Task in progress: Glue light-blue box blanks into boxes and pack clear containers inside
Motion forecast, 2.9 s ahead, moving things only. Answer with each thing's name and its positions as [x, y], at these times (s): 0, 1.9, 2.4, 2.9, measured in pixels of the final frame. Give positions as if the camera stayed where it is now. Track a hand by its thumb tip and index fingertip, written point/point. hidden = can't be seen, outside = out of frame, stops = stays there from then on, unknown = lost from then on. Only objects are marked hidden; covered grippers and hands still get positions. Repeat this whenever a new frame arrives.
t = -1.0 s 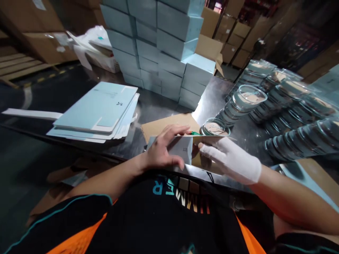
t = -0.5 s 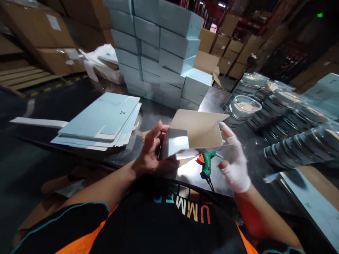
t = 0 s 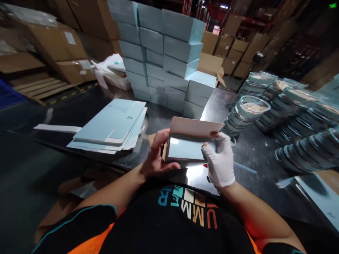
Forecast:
light-blue cardboard box: [191, 145] [189, 149] [189, 150] [200, 150]
green hot glue gun: hidden hidden [215, 162] [222, 172]
left hand: [180, 170]/[171, 135] [186, 145]/[179, 132] [180, 136]/[175, 126] [193, 146]/[188, 134]

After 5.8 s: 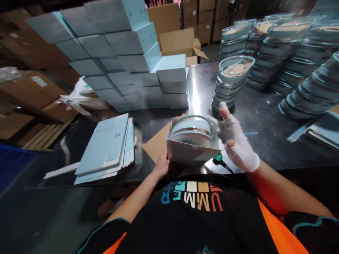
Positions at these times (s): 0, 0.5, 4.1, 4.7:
light-blue cardboard box: [192, 152] [182, 153] [186, 138] [186, 137]
green hot glue gun: [218, 159] [218, 159] [221, 133] [218, 150]
bundle of clear round containers: [193, 131] [182, 134] hidden hidden
right hand: [223, 147]/[216, 109] [196, 161]/[201, 136] [224, 125]/[221, 135] [194, 125]/[194, 118]

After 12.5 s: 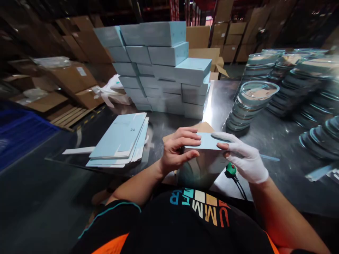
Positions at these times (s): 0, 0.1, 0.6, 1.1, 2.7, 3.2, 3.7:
light-blue cardboard box: [202, 154] [203, 154] [206, 155] [202, 154] hidden [200, 148] [200, 145]
bundle of clear round containers: [257, 94] [257, 94] [257, 94] [257, 94] [273, 116] [202, 143] hidden
left hand: [198, 155]/[200, 146] [199, 156]/[202, 143] [200, 161]/[206, 140] [197, 160]/[205, 146] unknown
right hand: [223, 154]/[217, 147] [223, 153]/[218, 141] [218, 157]/[222, 128] [217, 159]/[210, 151] [305, 111]/[284, 106] [235, 166]/[244, 131] [217, 145]/[213, 139]

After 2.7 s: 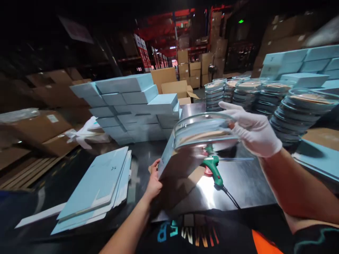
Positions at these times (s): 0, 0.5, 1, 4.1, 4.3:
bundle of clear round containers: [206, 132] [183, 161] hidden hidden hidden
right hand: [223, 124]/[215, 123] [205, 175]/[206, 143] [192, 160]/[190, 155] [188, 158]/[185, 157] [188, 160]/[185, 156]

